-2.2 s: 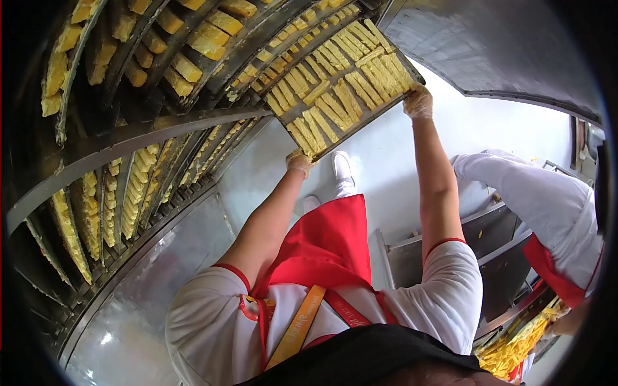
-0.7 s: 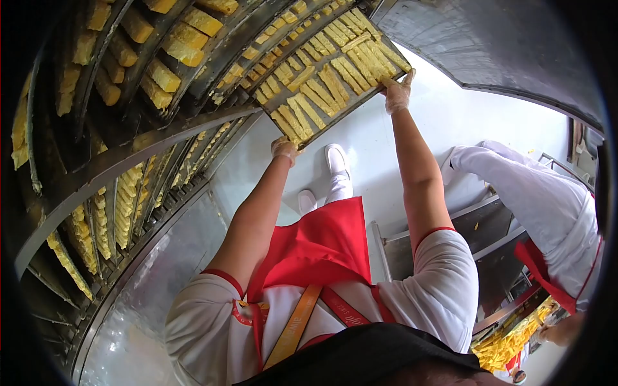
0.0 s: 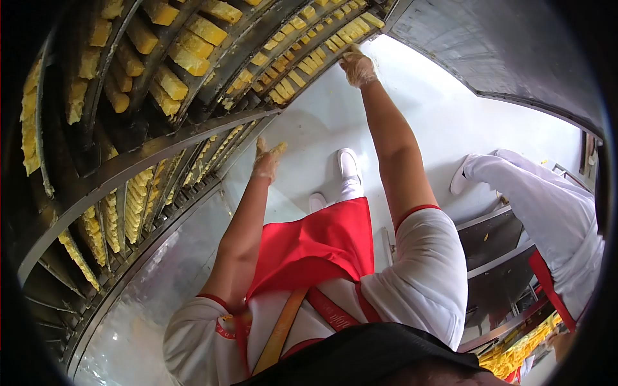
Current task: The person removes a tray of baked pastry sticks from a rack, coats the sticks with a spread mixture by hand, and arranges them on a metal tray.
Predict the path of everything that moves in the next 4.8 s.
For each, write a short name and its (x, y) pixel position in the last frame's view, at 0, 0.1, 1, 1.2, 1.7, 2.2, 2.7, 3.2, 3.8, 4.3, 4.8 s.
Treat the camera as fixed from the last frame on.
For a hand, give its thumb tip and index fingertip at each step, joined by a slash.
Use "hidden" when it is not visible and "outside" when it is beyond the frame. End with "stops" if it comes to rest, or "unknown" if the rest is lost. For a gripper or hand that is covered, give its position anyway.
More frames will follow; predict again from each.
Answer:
left hand: (282, 148)/(264, 135) (277, 155)/(260, 141) outside/(460, 369) outside outside outside outside outside outside (450, 375)/(455, 371) (453, 370)/(458, 364)
right hand: (341, 62)/(341, 46) (343, 65)/(343, 49) outside outside outside outside outside outside outside outside outside

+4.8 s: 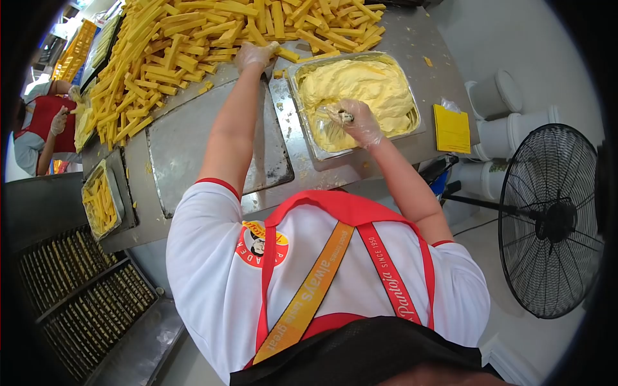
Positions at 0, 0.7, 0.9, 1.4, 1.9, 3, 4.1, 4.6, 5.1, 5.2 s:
dark-handled spreading spatula: (340, 116) (354, 86) (348, 108) (373, 89) (364, 95) (355, 113) (350, 110) (371, 100) (373, 93) (372, 95)
yellow pastry stick: (284, 52) (285, 75) (312, 106) (324, 114) (320, 113) (156, 144) stops
yellow pastry stick: hidden hidden hidden hidden hidden hidden (268, 70) (326, 112) stops
left hand: (273, 45)/(256, 49) (268, 84)/(272, 70) (290, 114)/(293, 100) (309, 121)/(306, 99) (310, 119)/(302, 102) (162, 162)/(156, 164) (248, 53)/(245, 49) (318, 123)/(311, 100) (310, 123)/(302, 103) (310, 122)/(303, 108)
right hand: (329, 114)/(335, 111) (342, 90)/(346, 89) (339, 108)/(344, 103) (362, 91)/(364, 89) (359, 94)/(359, 91) (342, 113)/(346, 107) (342, 106)/(345, 99) (371, 94)/(368, 94) (367, 92)/(367, 91) (365, 95)/(365, 93)

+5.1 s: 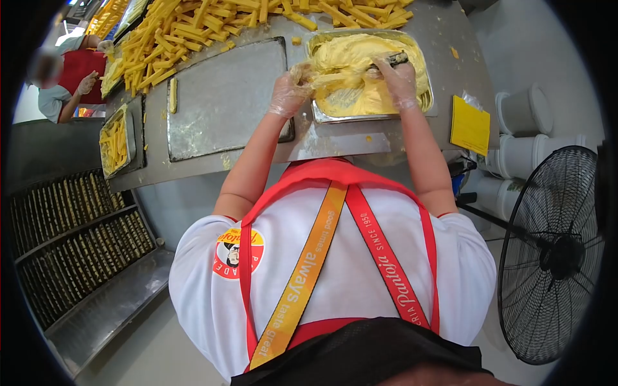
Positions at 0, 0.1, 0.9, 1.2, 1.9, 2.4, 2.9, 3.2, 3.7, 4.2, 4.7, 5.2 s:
dark-handled spreading spatula: (381, 64) (379, 65) (380, 72) (375, 72) (351, 66) (372, 69) (367, 62) (372, 65) (373, 67) (376, 80) (380, 66) (346, 81)
yellow pastry stick: (328, 78) (328, 77) (217, 66) (177, 93) stops
yellow pastry stick: hidden hidden hidden hidden (255, 19) (293, 37) (321, 73) (321, 78) (317, 83) (185, 89) stops
left hand: (314, 85)/(310, 65) (314, 84)/(310, 70) (214, 80)/(209, 80) (181, 107)/(177, 109) (260, 23)/(252, 21) (275, 48)/(275, 42) (315, 84)/(308, 67) (312, 86)/(307, 71) (305, 87)/(298, 84) (187, 100)/(185, 104) (232, 65)/(216, 62) (261, 49)/(255, 50)
right hand: (374, 61)/(376, 62) (370, 63)/(372, 63) (371, 69)/(377, 65) (364, 69)/(368, 65) (340, 67)/(343, 71) (360, 64)/(367, 63) (361, 58)/(359, 61) (364, 63)/(366, 59) (362, 65)/(363, 65) (365, 75)/(370, 70) (366, 66)/(371, 68) (335, 89)/(338, 87)

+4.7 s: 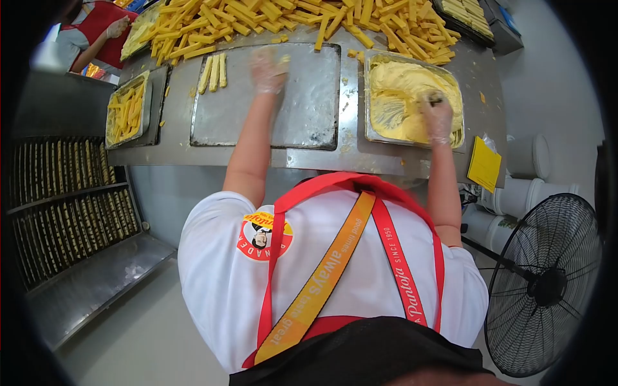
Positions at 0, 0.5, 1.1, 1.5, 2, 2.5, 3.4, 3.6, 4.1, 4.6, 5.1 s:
dark-handled spreading spatula: (432, 100) (406, 108) (439, 100) (437, 101) (435, 104) (437, 112) (423, 105) (416, 100) (425, 93) (443, 97) (439, 96)
yellow pastry stick: (322, 33) (311, 32) (390, 101) (388, 100) (385, 99) (356, 85) (230, 68) stops
yellow pastry stick: hidden hidden hidden hidden hidden hidden hidden (320, 20) (310, 12) (391, 96) (395, 100)
left hand: (286, 59)/(270, 51) (313, 51)/(306, 51) (375, 104)/(373, 91) (374, 104)/(373, 90) (375, 103)/(370, 96) (343, 93)/(335, 87) (302, 34)/(291, 24) (319, 22)/(311, 21) (314, 19)/(316, 8) (381, 103)/(379, 89) (381, 106)/(376, 97)
right hand: (420, 97)/(422, 100) (395, 112)/(396, 111) (429, 96)/(430, 96) (428, 97)/(428, 97) (429, 99)/(427, 98) (428, 106)/(429, 105) (412, 101)/(414, 102) (405, 97)/(406, 100) (412, 93)/(418, 94) (434, 96)/(433, 95) (430, 94)/(428, 95)

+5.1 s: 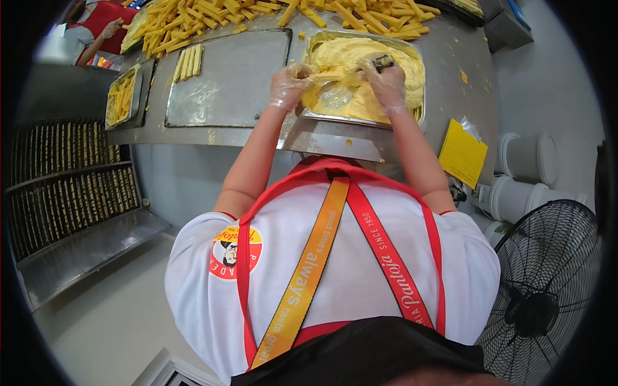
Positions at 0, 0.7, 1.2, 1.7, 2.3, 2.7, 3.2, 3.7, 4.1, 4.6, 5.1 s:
dark-handled spreading spatula: (377, 65) (372, 82) (357, 74) (360, 68) (369, 61) (358, 68) (339, 89) (376, 60) (371, 66) (370, 65) (367, 73)
yellow pastry stick: (326, 74) (199, 57) stops
yellow pastry stick: (289, 13) (289, 13) (289, 13) (296, 15) (297, 28) (302, 28) (279, 16) (322, 80) (321, 78) (321, 79) (210, 55)
left hand: (312, 81)/(309, 73) (199, 67)/(195, 69) (243, 33)/(231, 25) (283, 19)/(279, 20) (296, 44)/(291, 40) (299, 43)/(297, 40) (275, 31)/(274, 27) (306, 83)/(311, 70) (308, 81)/(309, 66) (309, 86)/(306, 77) (208, 71)/(207, 71)
right hand: (362, 63)/(364, 65) (359, 76)/(364, 74) (342, 73)/(344, 73) (347, 67)/(352, 64) (359, 60)/(364, 61) (347, 65)/(355, 63) (330, 97)/(334, 96) (362, 64)/(368, 64) (356, 65)/(360, 66) (355, 65)/(360, 67) (354, 72)/(360, 72)

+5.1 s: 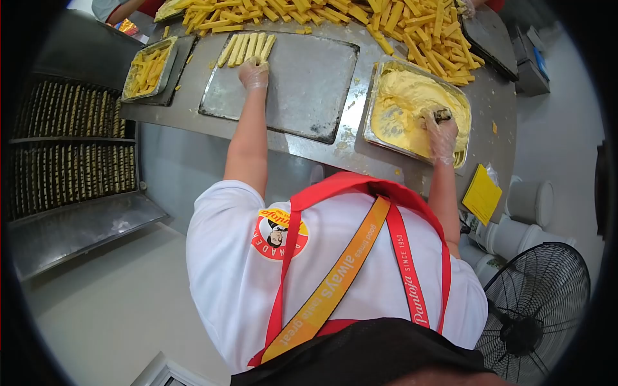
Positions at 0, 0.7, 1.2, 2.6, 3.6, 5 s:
dark-handled spreading spatula: (436, 116) (411, 114) (433, 103) (442, 119) (446, 103) (428, 111)
yellow pastry stick: (381, 41) (386, 44) (382, 38) (397, 108) (400, 114) (295, 41)
left hand: (263, 65)/(260, 64) (386, 46)/(389, 37) (395, 23)/(396, 14) (383, 111)/(380, 102) (376, 117)/(388, 108) (371, 37)/(362, 27)
right hand: (425, 112)/(429, 113) (405, 112)/(407, 113) (424, 101)/(425, 105) (434, 114)/(434, 115) (435, 100)/(435, 102) (419, 106)/(423, 104)

